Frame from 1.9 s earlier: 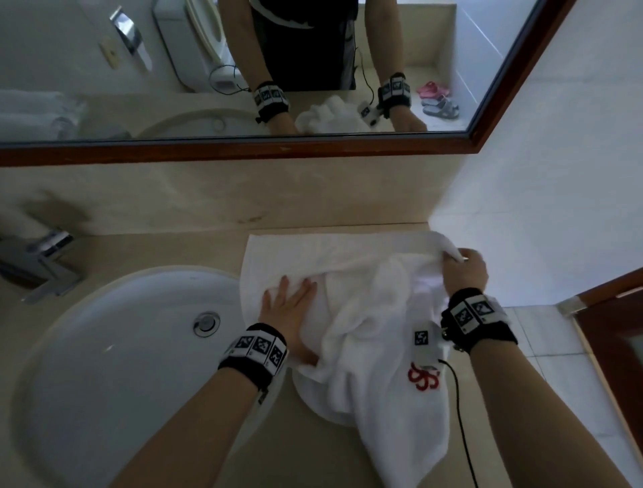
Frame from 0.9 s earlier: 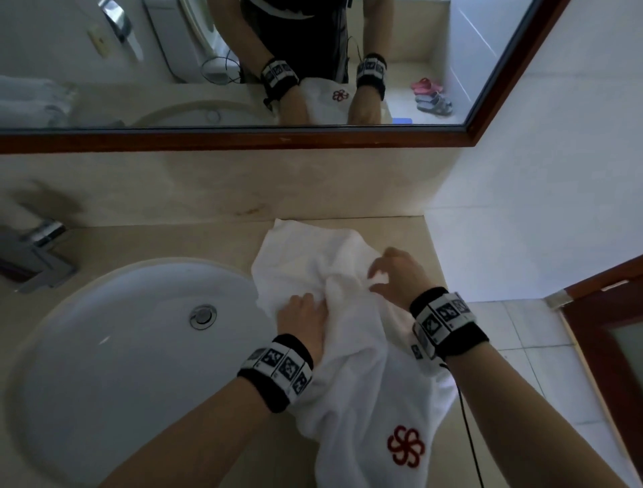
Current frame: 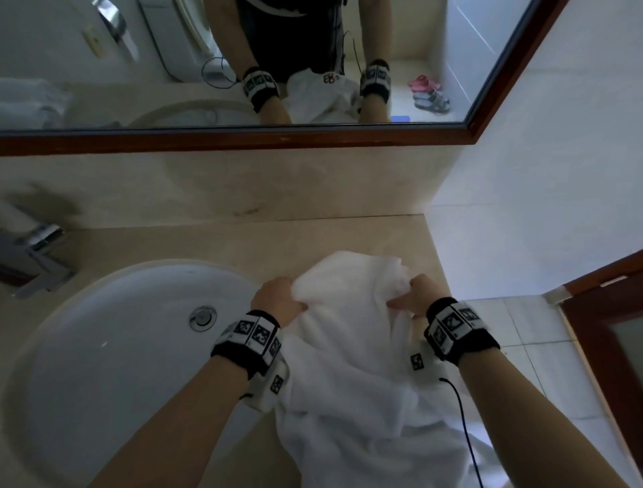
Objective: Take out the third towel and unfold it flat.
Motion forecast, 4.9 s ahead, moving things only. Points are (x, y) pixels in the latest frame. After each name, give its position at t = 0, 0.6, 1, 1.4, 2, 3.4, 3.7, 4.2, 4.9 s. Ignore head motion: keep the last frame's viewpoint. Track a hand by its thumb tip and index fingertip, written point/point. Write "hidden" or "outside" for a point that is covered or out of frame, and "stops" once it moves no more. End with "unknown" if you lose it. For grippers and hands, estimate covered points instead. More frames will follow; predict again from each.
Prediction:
white towel with red flower logo: (357, 377) (355, 345) (355, 341) (357, 346) (362, 348) (346, 396) (352, 414) (365, 417) (351, 374)
left hand: (309, 303)/(296, 299) (283, 276)/(247, 268) (264, 292)/(261, 275) (276, 299)/(275, 264) (304, 294)/(299, 246) outside outside/(323, 442) (349, 441)/(324, 391) (342, 345)/(335, 279)
right hand: (388, 304)/(410, 295) (415, 274)/(437, 272) (434, 262)/(451, 256) (440, 278)/(437, 263) (387, 336)/(383, 280) (363, 395)/(378, 329) (380, 398)/(392, 346) (408, 435)/(417, 386) (452, 299)/(456, 323)

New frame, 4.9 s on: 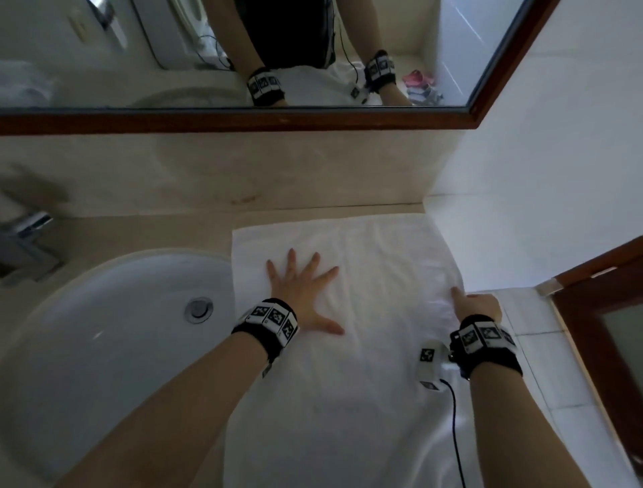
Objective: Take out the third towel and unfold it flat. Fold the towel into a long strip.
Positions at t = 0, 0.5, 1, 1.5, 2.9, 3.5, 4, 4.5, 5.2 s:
white towel with red flower logo: (352, 362) (291, 336) (292, 305) (294, 355) (334, 384) (317, 427) (310, 444) (307, 451) (311, 450)
left hand: (343, 333)/(335, 267) (282, 255)/(287, 254) (227, 270)/(229, 262) (259, 293)/(248, 301) (331, 414)/(292, 342) (283, 457)/(270, 429) outside/(245, 468) outside outside/(247, 486)
right hand: (452, 287)/(456, 311) (287, 248)/(284, 259) (230, 298)/(235, 304) (300, 342)/(310, 278) outside/(346, 404) outside/(351, 447) outside/(352, 435) (345, 485)/(352, 431) (379, 478)/outside

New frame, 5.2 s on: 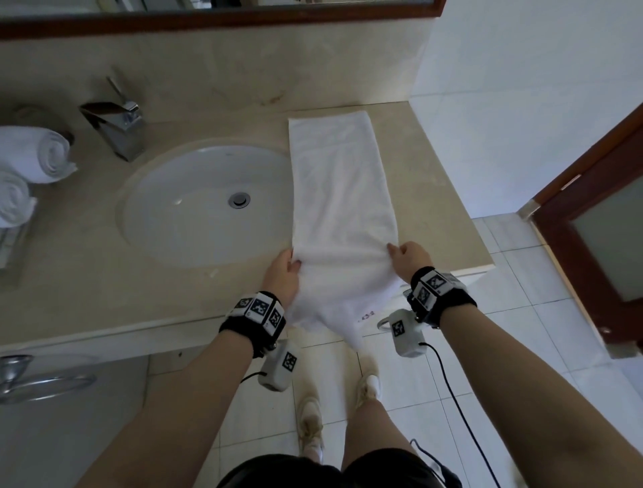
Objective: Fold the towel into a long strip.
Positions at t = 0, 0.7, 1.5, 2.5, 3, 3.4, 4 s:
white towel with red flower logo: (342, 226) (341, 227) (339, 221) (340, 201) (341, 193) (341, 197) (341, 199)
left hand: (300, 261)/(301, 258) (308, 269)/(311, 277) (315, 236)/(297, 213) (300, 130)/(302, 128) (308, 132)/(305, 128) (308, 135)/(307, 131) (310, 129)/(309, 117)
right hand: (388, 245)/(394, 264) (385, 260)/(394, 278) (378, 232)/(385, 212) (359, 127)/(362, 120) (360, 135)/(362, 138) (358, 138)/(359, 132) (360, 133)/(357, 121)

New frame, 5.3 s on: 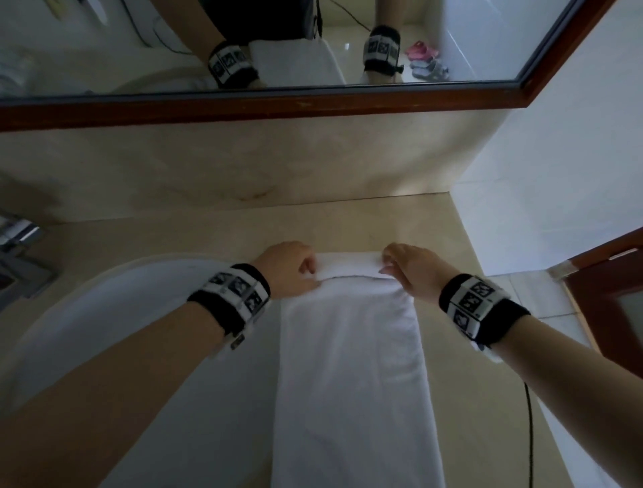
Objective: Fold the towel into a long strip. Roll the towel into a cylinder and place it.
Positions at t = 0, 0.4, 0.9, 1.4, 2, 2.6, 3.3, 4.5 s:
white towel with red flower logo: (354, 367) (354, 374) (355, 375) (354, 367) (359, 367) (363, 363) (362, 363) (363, 435)
left hand: (317, 277)/(312, 265) (316, 279)/(316, 256) (323, 278)/(318, 256) (329, 290)/(319, 274) (343, 304)/(330, 274) (332, 326)/(328, 294) (333, 353)/(327, 316) (344, 455)/(352, 404)
right hand: (384, 268)/(384, 253) (384, 274)/(379, 256) (390, 261)/(383, 252) (385, 285)/(396, 267) (382, 305)/(399, 280) (390, 316)/(397, 286) (383, 355)/(397, 309) (375, 477)/(389, 399)

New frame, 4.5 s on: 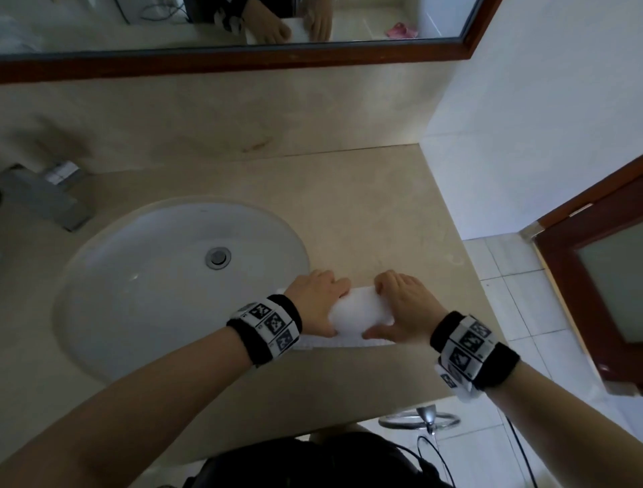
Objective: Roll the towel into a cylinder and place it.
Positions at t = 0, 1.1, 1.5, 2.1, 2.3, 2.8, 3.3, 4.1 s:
white towel with red flower logo: (350, 314) (352, 344) (361, 350) (247, 336) (169, 320) outside outside outside
left hand: (336, 329)/(341, 295) (355, 368)/(347, 330) (357, 379)/(349, 324) (263, 356)/(238, 326) (186, 332)/(167, 320) outside outside outside
right hand: (359, 336)/(369, 289) (358, 361)/(366, 324) (366, 383)/(356, 326) (233, 316)/(233, 261) (139, 295)/(178, 236) outside outside outside

